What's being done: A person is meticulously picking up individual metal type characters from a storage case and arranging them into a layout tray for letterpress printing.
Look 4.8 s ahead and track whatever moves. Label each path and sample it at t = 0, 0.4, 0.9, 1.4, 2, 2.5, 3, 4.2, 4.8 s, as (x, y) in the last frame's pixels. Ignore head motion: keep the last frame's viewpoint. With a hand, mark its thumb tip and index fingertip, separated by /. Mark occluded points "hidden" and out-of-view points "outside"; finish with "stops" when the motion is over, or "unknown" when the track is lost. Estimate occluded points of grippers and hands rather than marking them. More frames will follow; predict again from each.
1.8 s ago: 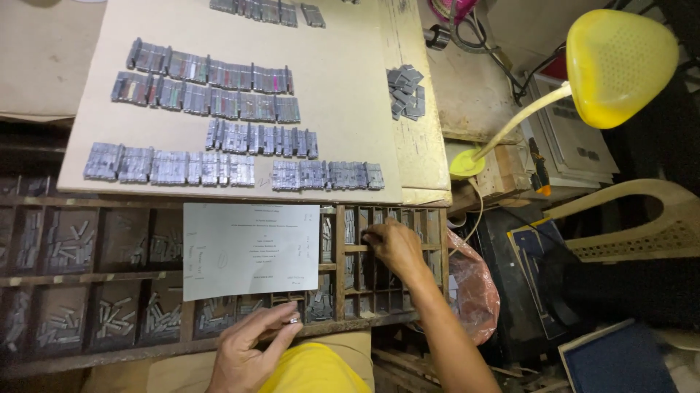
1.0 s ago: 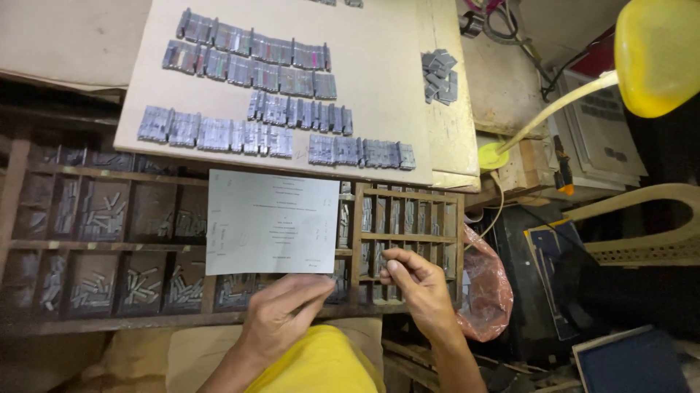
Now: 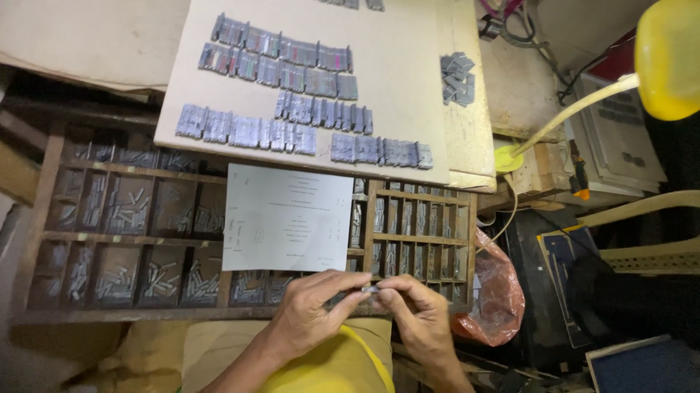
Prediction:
small bunch of metal type: (369, 289) (357, 305) (339, 292) (323, 286) (375, 281) (345, 271) stops
left hand: (368, 300)/(369, 275) (356, 313)/(364, 294) (334, 298)/(343, 286) (319, 294)/(325, 282) (368, 294)/(375, 274) (341, 285)/(348, 261) (339, 281)/(337, 260) (345, 278)/(340, 251) (346, 283)/(345, 261)
right hand: (385, 294)/(377, 287) (359, 298)/(352, 305) (403, 189)/(393, 182) (401, 185)/(401, 175) (408, 276)/(402, 274) (401, 207)/(395, 205) (402, 157)/(403, 151) (388, 176)/(404, 196) (400, 243)/(397, 233)

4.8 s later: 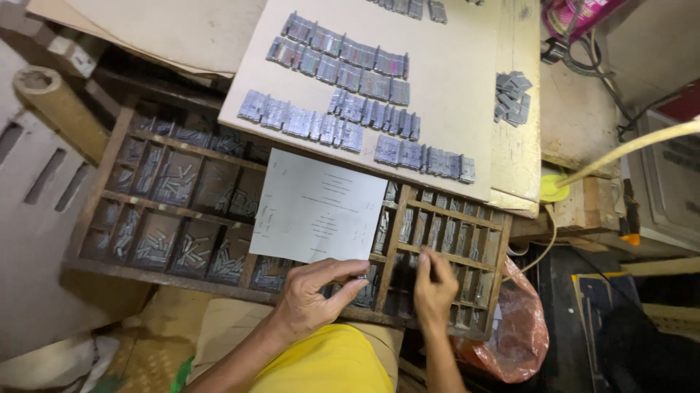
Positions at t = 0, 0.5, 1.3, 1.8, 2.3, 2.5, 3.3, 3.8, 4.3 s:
small bunch of metal type: (361, 276) (353, 290) (352, 297) (340, 291) (340, 288) (342, 285) (356, 302) (346, 295) (366, 291)
left hand: (365, 286)/(367, 264) (350, 297)/(355, 289) (351, 307)/(356, 293) (342, 298)/(346, 283) (340, 295)/(344, 277) (342, 291)/(344, 275) (349, 311)/(355, 289) (343, 301)/(348, 290) (365, 301)/(371, 276)
right hand: (424, 257)/(422, 247) (478, 276)/(479, 268) (463, 270)/(463, 262) (379, 296)/(377, 291) (385, 290)/(379, 286) (385, 288)/(380, 285) (367, 304)/(357, 292) (400, 270)/(401, 265) (418, 299)/(416, 286)

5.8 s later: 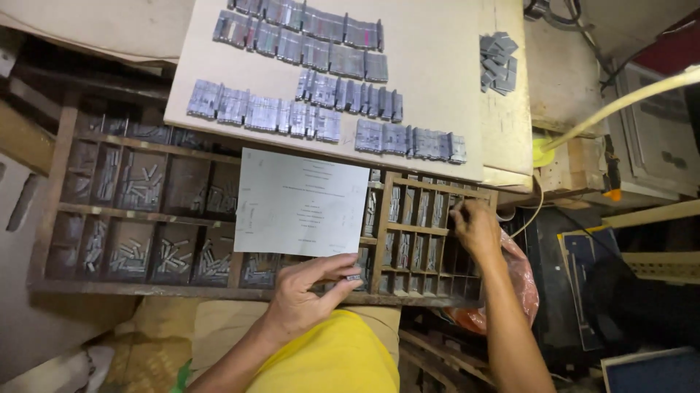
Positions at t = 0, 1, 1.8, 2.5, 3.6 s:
small bunch of metal type: (353, 277) (361, 284) (373, 290) (367, 289) (366, 294)
left hand: (360, 286)/(356, 256) (367, 293)/(365, 266) (374, 300)/(375, 274) (370, 298)/(370, 275) (367, 300)/(368, 278)
right hand: (457, 214)/(458, 217) (456, 224)/(456, 217) (392, 292)/(388, 284) (379, 296)/(370, 292) (376, 301)/(369, 296)

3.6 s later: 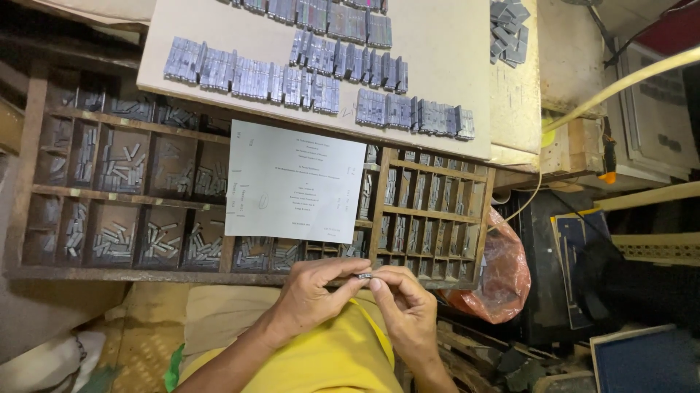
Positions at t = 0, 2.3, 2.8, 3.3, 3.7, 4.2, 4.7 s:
small bunch of metal type: (364, 276) outside outside outside outside outside outside
right hand: (375, 283)/(368, 278) outside outside outside outside outside outside

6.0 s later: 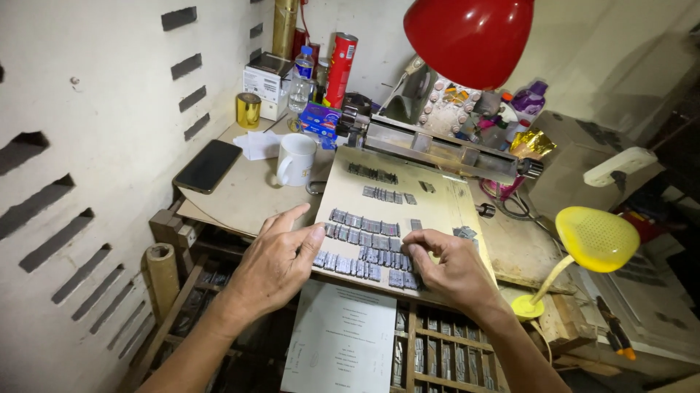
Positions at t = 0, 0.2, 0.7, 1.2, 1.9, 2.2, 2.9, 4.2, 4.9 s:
left hand: (320, 232)/(325, 231) (315, 212)/(321, 220) (321, 210)/(327, 231) (311, 205)/(324, 215) (315, 208)/(329, 214) (305, 213)/(321, 209) (194, 355)/(184, 346) (207, 370)/(205, 352) outside
right hand: (414, 252)/(400, 246) (418, 241)/(407, 232) (403, 236)/(393, 228) (445, 215)/(438, 212) (407, 233)/(409, 238) (415, 224)/(413, 228) (484, 266)/(481, 275) (437, 236)/(429, 234) outside

